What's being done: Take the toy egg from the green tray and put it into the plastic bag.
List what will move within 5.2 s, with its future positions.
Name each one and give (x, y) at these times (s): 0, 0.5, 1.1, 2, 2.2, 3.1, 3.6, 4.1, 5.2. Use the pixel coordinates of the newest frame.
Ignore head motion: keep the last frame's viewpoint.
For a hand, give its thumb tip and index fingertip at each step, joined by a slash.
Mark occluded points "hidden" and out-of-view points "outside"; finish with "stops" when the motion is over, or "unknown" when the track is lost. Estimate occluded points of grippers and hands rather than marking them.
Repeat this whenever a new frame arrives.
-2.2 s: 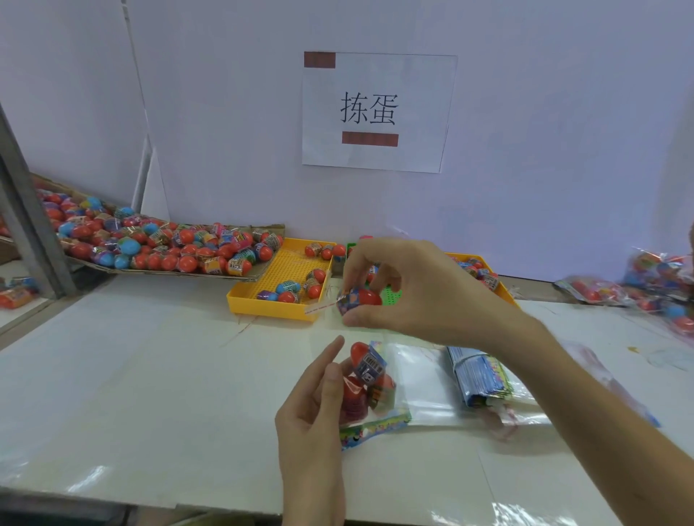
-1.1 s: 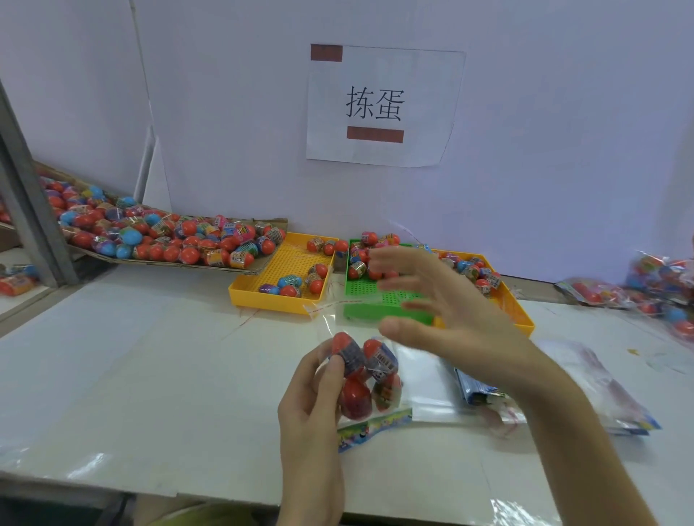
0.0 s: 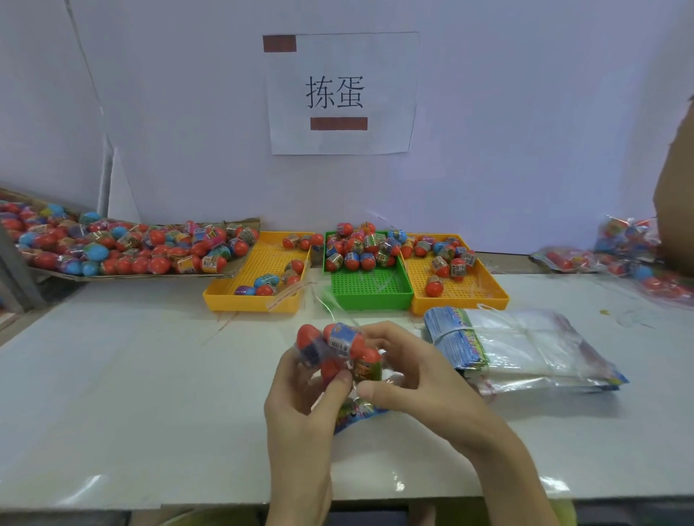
clear plastic bag of toy eggs with colorful header: (345, 369) (357, 392) (344, 383) (327, 378) (320, 375) (347, 403) (341, 398) (354, 415) (398, 451)
red toy egg with blue wrapper: (311, 344) (331, 351) (309, 353) (296, 356) (284, 357) (317, 371) (320, 375) (334, 392) hidden
left hand: (351, 377)/(333, 340) (351, 364)/(340, 337) (315, 360)/(320, 343) (325, 363)/(320, 345) (307, 355)/(306, 340) (322, 364)/(324, 359) (285, 358)/(312, 341) (298, 362)/(312, 355) (356, 374)/(383, 368)
right hand: (353, 381)/(347, 344) (366, 360)/(349, 328) (356, 341)/(345, 331) (342, 391)/(343, 353) (352, 384)/(337, 346) (342, 368)/(344, 352) (350, 333)/(348, 340) (360, 350)/(365, 334) (358, 361)/(352, 357)

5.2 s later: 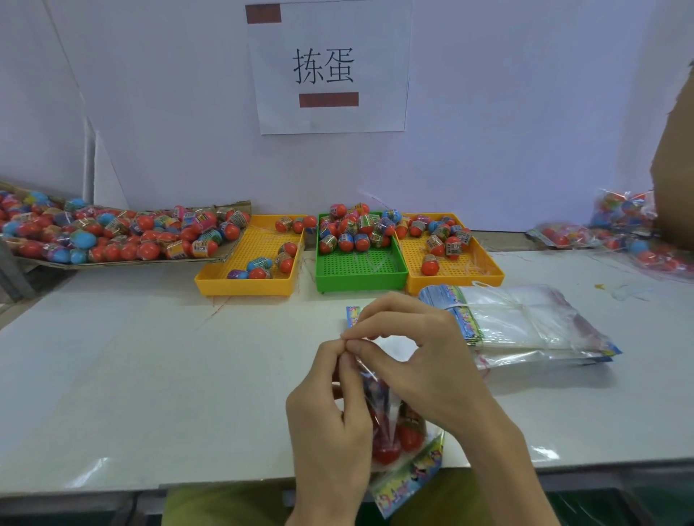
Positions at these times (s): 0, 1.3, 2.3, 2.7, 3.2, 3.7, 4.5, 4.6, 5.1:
clear plastic bag of toy eggs with colorful header: (393, 425) (391, 439) (338, 403) (339, 403) (344, 401) (350, 370) (360, 383) (356, 385) (350, 385)
red toy egg with blue wrapper: hidden hidden (304, 385) (311, 385) (317, 382) (328, 345) (337, 353) (331, 354) (326, 359)
left hand: (350, 352)/(376, 345) (357, 353)/(375, 353) (245, 361)/(273, 346) (254, 356)/(281, 340) (259, 340)/(287, 327) (308, 345)/(315, 336) (306, 352)/(324, 351) (298, 353)/(319, 357) (297, 350)/(310, 341)
right hand: (352, 339)/(345, 335) (392, 301)/(389, 309) (453, 308)/(434, 277) (428, 309)/(427, 244) (344, 340)/(351, 342) (374, 317)/(375, 319) (378, 326)/(372, 324) (373, 328)/(370, 330) (358, 335)/(361, 330)

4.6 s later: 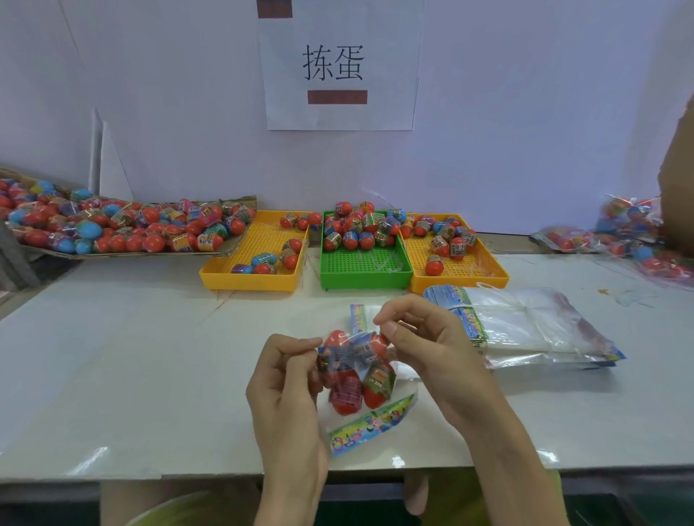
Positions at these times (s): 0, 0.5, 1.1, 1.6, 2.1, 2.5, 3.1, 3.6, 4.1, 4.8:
clear plastic bag of toy eggs with colorful header: (360, 382) (355, 382) (345, 387) (351, 398) (356, 402) (351, 399) (346, 388) (346, 376) (345, 346) (351, 357)
red toy egg with blue wrapper: (336, 350) (331, 355) (322, 360) (325, 366) (326, 371) (314, 354) (311, 345) (318, 339) (325, 311) (333, 317)
left hand: (303, 348)/(324, 354) (302, 346)/(316, 337) (299, 362)/(299, 378) (296, 373)/(303, 390) (280, 365)/(302, 390) (302, 358)/(291, 381) (307, 373)/(287, 368) (318, 349)/(294, 356) (291, 330)/(317, 334) (326, 347)/(303, 321)
right hand: (379, 326)/(375, 328) (363, 333)/(367, 327) (367, 333)/(359, 331) (373, 351)/(382, 359) (386, 349)/(386, 359) (368, 335)/(373, 335) (366, 322)/(343, 296) (371, 326)/(343, 310) (382, 306)/(361, 285) (353, 332)/(365, 278)

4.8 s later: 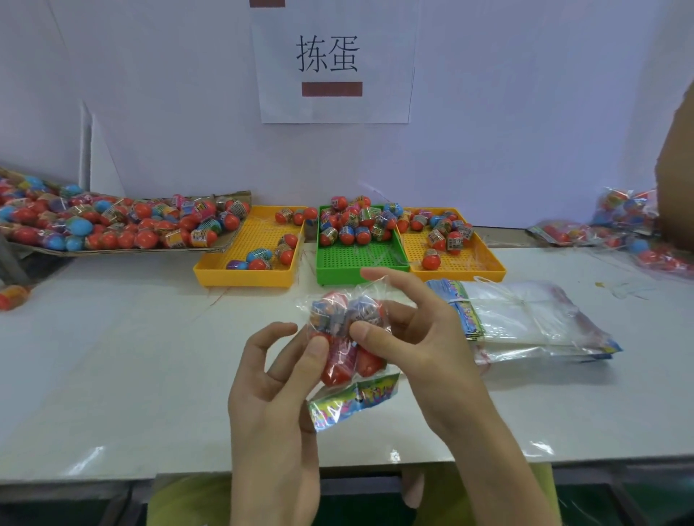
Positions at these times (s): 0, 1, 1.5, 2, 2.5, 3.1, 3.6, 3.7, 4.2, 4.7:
clear plastic bag of toy eggs with colorful header: (347, 352) (359, 358) (349, 361) (342, 359) (341, 354) (306, 335) (344, 333) (345, 332) (336, 325) (335, 352)
left hand: (321, 343)/(298, 317) (329, 361)/(330, 355) (316, 356)/(331, 336) (305, 346)/(336, 320) (314, 345)/(341, 312) (305, 369)/(274, 359) (352, 362)/(319, 360) (350, 349)/(320, 360) (334, 361)/(319, 373) (306, 344)/(295, 350)
right hand: (349, 327)/(360, 272) (342, 342)/(349, 306) (360, 315)/(344, 312) (362, 298)/(330, 301) (373, 285)/(329, 278) (300, 331)/(287, 312) (318, 342)/(311, 338) (323, 340)/(310, 343) (316, 337)/(310, 350) (350, 302)/(339, 293)

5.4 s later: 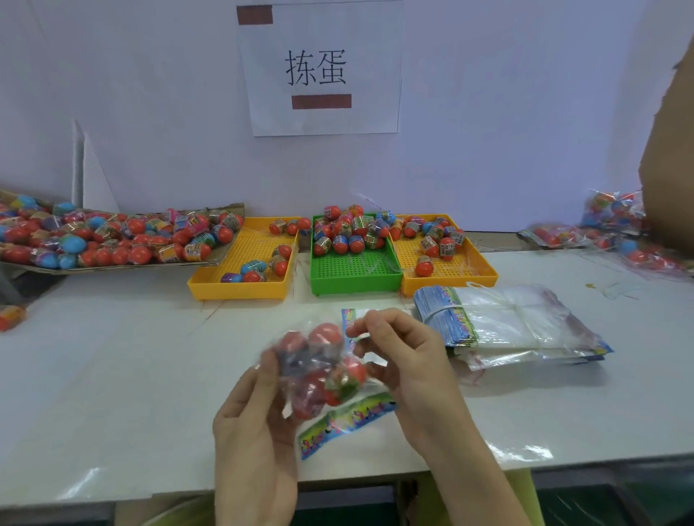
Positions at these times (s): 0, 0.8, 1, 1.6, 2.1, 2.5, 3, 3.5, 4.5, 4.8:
clear plastic bag of toy eggs with colorful header: (325, 385) (286, 386) (321, 327) (306, 345) (323, 353) (336, 369) (308, 354) (359, 373) (660, 189) (660, 189)
red toy egg with blue wrapper: (293, 354) (272, 361) (276, 360) (285, 358) (310, 372) (323, 386) (287, 380) (334, 402) hidden hidden
left hand: (276, 359)/(296, 345) (242, 364)/(250, 368) (236, 357)/(232, 354) (270, 362)/(277, 325) (297, 359)/(307, 335) (317, 369)/(321, 342) (273, 351)/(293, 331) (353, 392)/(339, 389) (303, 356)/(335, 352) (309, 363)/(344, 363)
right hand: (363, 318)/(350, 334) (321, 346)/(305, 329) (324, 352)/(325, 310) (322, 354)/(321, 359) (358, 347)/(357, 349) (361, 325)/(341, 329) (358, 328)/(341, 340) (377, 359)/(396, 354) (578, 229)/(562, 223) (449, 302)/(445, 286)

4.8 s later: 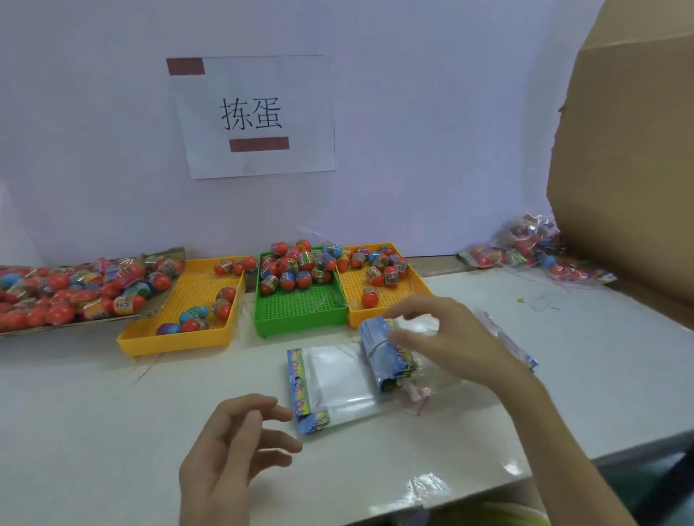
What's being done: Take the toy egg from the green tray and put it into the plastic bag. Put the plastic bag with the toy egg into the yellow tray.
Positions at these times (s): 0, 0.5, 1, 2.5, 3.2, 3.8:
empty clear plastic bag with colorful header: (335, 382) (335, 382) (316, 378) (290, 424) (326, 395) (320, 403)
left hand: (246, 418)/(279, 414) (272, 417)/(288, 400) (272, 420)/(272, 391) (236, 405)/(258, 378) (154, 412)/(172, 389) (298, 415)/(304, 406)
right hand: (387, 335)/(382, 319) (378, 356)/(364, 330) (318, 376)/(321, 387) (317, 400)/(279, 419) (345, 354)/(327, 347) (319, 356)/(335, 380)

